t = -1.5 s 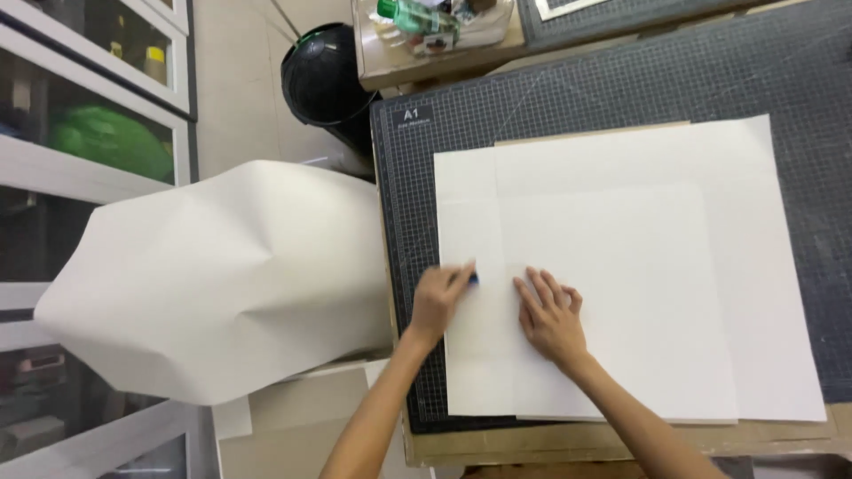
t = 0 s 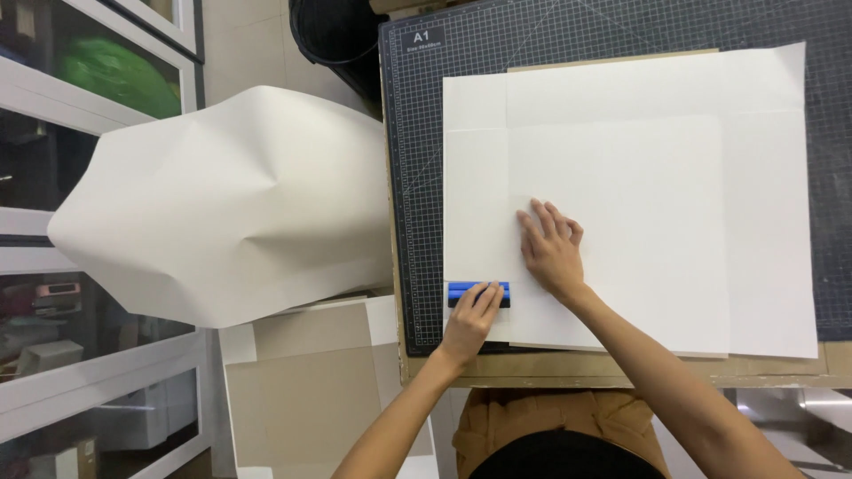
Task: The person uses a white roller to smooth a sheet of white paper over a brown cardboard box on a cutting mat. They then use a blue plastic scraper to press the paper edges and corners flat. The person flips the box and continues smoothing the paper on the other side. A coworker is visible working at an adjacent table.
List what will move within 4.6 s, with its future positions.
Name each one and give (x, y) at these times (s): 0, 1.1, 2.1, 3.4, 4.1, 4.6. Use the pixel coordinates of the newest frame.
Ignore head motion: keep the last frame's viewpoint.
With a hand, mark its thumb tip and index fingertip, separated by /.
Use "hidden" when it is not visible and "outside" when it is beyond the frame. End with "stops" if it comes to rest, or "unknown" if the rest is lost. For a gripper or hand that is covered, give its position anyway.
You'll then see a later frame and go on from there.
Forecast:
blue plastic scraper: (478, 293) (523, 190) (470, 282) (461, 125) (454, 263) (516, 287)
left hand: (493, 302)/(503, 290) (474, 268)/(468, 246) (462, 286)/(436, 261) (491, 256)/(468, 228) unknown
right hand: (532, 238)/(523, 215) (521, 186)/(518, 161) (465, 287)/(450, 275) (454, 127)/(452, 103) (452, 251)/(467, 255) (518, 287)/(519, 273)

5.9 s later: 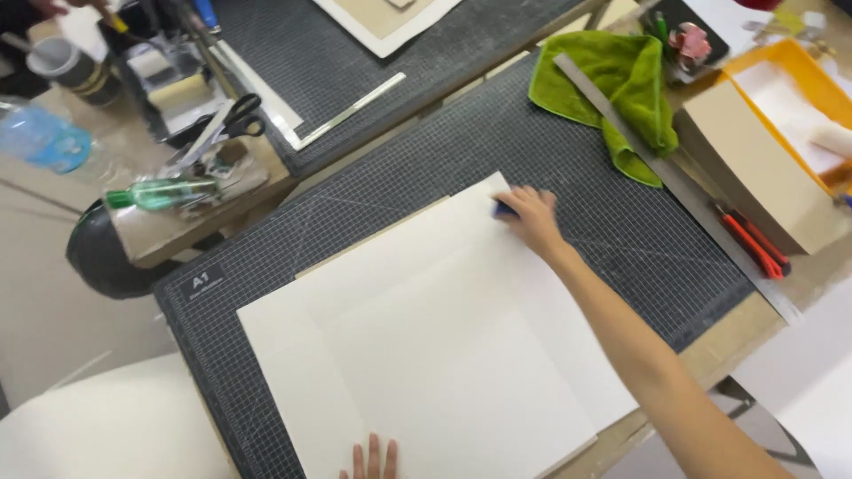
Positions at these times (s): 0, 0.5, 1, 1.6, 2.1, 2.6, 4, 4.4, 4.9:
blue plastic scraper: (505, 209) (514, 196) (522, 198) (464, 308) (516, 344) (400, 387) (417, 450) (345, 438) (315, 446)
right hand: (496, 218)/(494, 198) (508, 204)/(509, 182) (520, 201)/(531, 177) (482, 327)/(470, 291) (519, 356)/(520, 328) (403, 394)/(396, 384) (441, 451)/(411, 441) (367, 426)/(331, 437) (339, 431)/(299, 443)

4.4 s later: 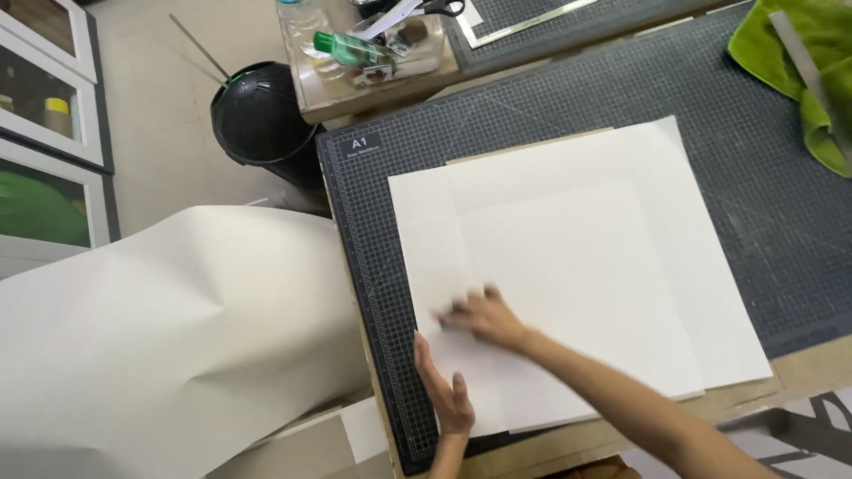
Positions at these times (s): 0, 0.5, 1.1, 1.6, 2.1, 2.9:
blue plastic scraper: (447, 321) (420, 318) (625, 168) (624, 130) (645, 176) (521, 330)
left hand: (456, 373)/(421, 341) (450, 380)/(412, 356) (457, 374)/(428, 346) (485, 352)/(451, 327) (475, 349)/(444, 324) (464, 368)/(428, 334)
right hand: (466, 318)/(437, 314) (442, 312)/(406, 311) (617, 170)/(634, 149) (622, 134)/(635, 113) (645, 185)/(647, 174) (532, 343)/(529, 328)

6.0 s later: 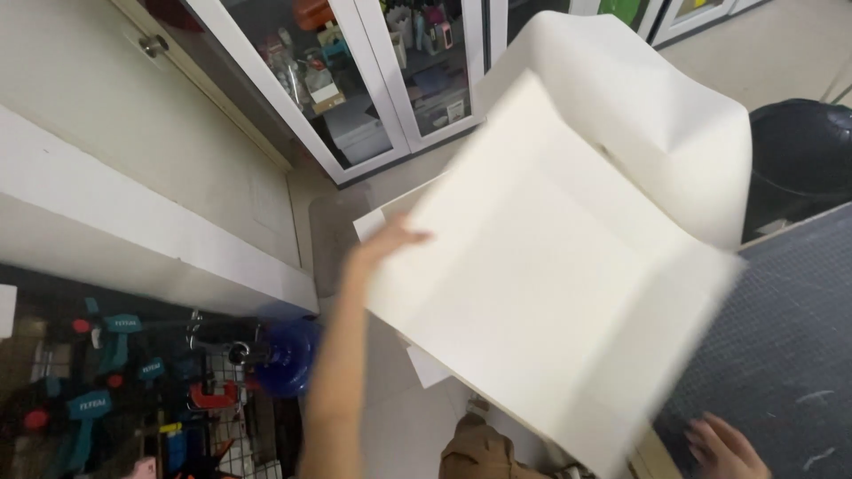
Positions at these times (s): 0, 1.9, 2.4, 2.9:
right hand: (685, 403)/(684, 397) outside outside outside

